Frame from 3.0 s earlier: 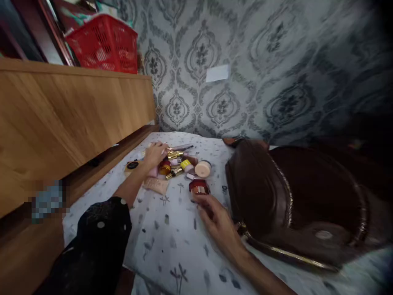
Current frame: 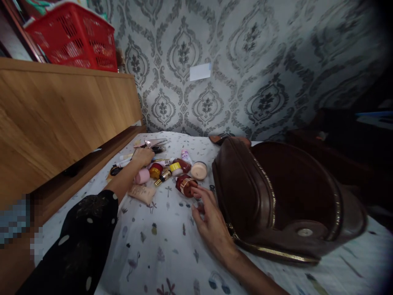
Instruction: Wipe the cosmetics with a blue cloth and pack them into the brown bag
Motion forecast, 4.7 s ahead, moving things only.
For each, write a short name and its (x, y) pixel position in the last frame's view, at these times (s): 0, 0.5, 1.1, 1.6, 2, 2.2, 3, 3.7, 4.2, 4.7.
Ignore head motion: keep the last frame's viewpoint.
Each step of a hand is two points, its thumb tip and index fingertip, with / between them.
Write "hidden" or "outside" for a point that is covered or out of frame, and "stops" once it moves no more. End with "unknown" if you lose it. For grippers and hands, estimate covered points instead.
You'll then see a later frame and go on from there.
blue cloth: hidden (152, 147) (173, 155) (191, 154) (161, 187) (148, 182) (165, 182) (184, 183) (173, 189) (174, 185)
red jar with rose-gold lid: (186, 185) (187, 187) (187, 188) (185, 189) (186, 189) (186, 188) (186, 189) (189, 194) (188, 201) (186, 195)
left hand: (151, 158)/(152, 158) (151, 133)/(151, 134) (172, 156)/(172, 154) (190, 156)/(191, 151) (162, 187)/(164, 178) (147, 185)/(147, 180) (182, 174)/(195, 172) (186, 181)/(187, 186) (178, 181)/(181, 189) (177, 179)/(178, 188)
right hand: (195, 207)/(189, 189) (196, 208)/(192, 188) (196, 210)/(193, 192) (196, 209)/(193, 194) (195, 207)/(193, 189) (191, 207)/(191, 189) (192, 209)/(191, 189) (188, 206)/(192, 188) (178, 210)/(186, 190) (178, 196)/(189, 187)

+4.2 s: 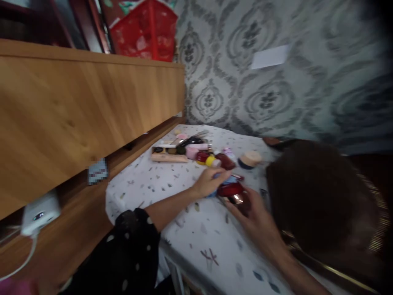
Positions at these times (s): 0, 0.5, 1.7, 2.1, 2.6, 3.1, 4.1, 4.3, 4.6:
blue cloth: (222, 179) (220, 176) (215, 171) (208, 173) (210, 176) (208, 171) (205, 173) stops
red jar with rose-gold lid: (234, 195) (230, 189) (231, 185) (221, 179) (222, 179) (214, 169) (213, 173) (220, 181) (221, 181)
left hand: (232, 172)/(230, 181) (227, 172)/(224, 181) (210, 167)/(213, 166) (205, 167)/(214, 164) (224, 184)/(223, 169) (220, 174)/(213, 163) (217, 180)/(215, 167) (221, 181)/(220, 171) (209, 165)/(213, 162)
right hand: (226, 200)/(234, 184) (225, 187)/(238, 182) (226, 185)/(233, 181) (226, 189)/(232, 177) (229, 191)/(232, 178) (230, 190)/(232, 179) (221, 184)/(223, 170) unknown

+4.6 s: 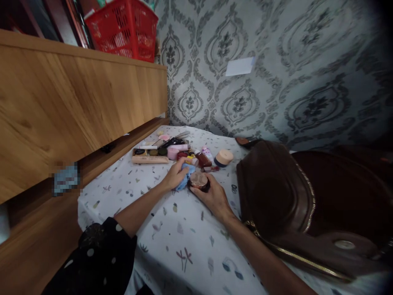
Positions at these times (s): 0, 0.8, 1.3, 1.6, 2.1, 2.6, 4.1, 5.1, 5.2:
blue cloth: (185, 176) (189, 175) (189, 175) (190, 175) (189, 170) (190, 172) (192, 173) (197, 179) (201, 181)
red jar with rose-gold lid: (199, 181) (209, 177) (206, 178) (207, 178) (202, 176) (202, 177) (206, 180) stops
left hand: (188, 166)/(192, 162) (192, 177)/(189, 166) (194, 179)/(196, 169) (197, 175)/(199, 170) (196, 171)/(194, 166) (201, 179)/(195, 163) (203, 175)/(195, 169) (202, 182)/(203, 180) (204, 184)/(206, 182)
right hand: (192, 187)/(198, 176) (207, 176)/(209, 170) (202, 178)/(206, 170) (201, 179)/(203, 172) (196, 180)/(200, 171) (194, 183)/(200, 174) (198, 184)/(205, 171) (200, 183)/(206, 168) (200, 184)/(206, 167)

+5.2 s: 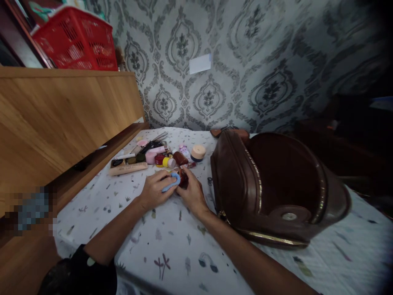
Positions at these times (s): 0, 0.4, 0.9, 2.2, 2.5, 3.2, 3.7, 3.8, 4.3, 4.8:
blue cloth: (172, 181) (165, 177) (159, 178) (162, 178) (162, 175) (162, 178) stops
red jar with rose-gold lid: (182, 179) (172, 181) (170, 181) (177, 179) (176, 178) (178, 180) (177, 180) stops
left hand: (175, 184)/(177, 181) (168, 173)/(170, 173) (162, 169)/(163, 175) (163, 175)/(168, 169) (165, 173)/(168, 166) (164, 176)/(169, 172) (165, 174)/(166, 170) (164, 173)/(167, 170) (164, 178)/(169, 177) (163, 176)/(168, 174)
right hand: (175, 184)/(179, 165) (170, 191)/(172, 164) (170, 191)/(170, 167) (170, 187)/(177, 165) (173, 186)/(176, 167) (170, 183)/(178, 175) (172, 186)/(179, 172) (172, 186)/(178, 176) (171, 183)/(175, 170) (172, 185)/(175, 171)

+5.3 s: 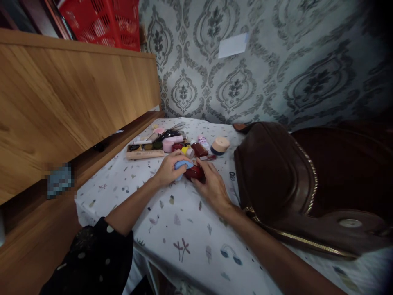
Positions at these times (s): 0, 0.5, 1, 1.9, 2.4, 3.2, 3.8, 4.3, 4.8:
left hand: (187, 165)/(193, 165) (188, 166)/(195, 166) (186, 163)/(193, 162) (188, 169)/(196, 168) (189, 173)/(193, 167) (187, 173)/(192, 168) (184, 170)/(190, 165) (185, 172)/(191, 168) (187, 175)/(194, 171)
right hand: (194, 177)/(194, 159) (187, 179)/(194, 160) (196, 170)/(193, 162) (200, 166)/(198, 172) (198, 170)/(196, 168) (197, 171)/(199, 174) (192, 176)/(196, 165) (195, 173)/(199, 165) (201, 167)/(201, 175)

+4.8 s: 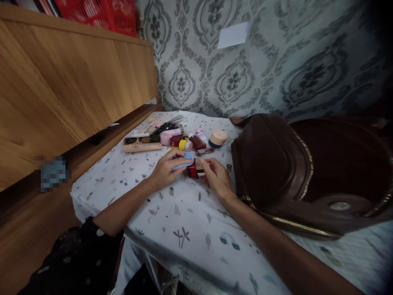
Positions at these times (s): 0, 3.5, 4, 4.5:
blue cloth: (184, 161) (177, 168) (175, 174) (240, 167)
red jar with rose-gold lid: (195, 169) (190, 168) (194, 168) (348, 132)
left hand: (186, 166)/(193, 162) (185, 158)/(185, 163) (188, 159)/(181, 171) (262, 163)/(259, 149)
right hand: (200, 159)/(199, 166) (185, 174)/(194, 158) (190, 177)/(195, 157) (341, 154)/(377, 102)

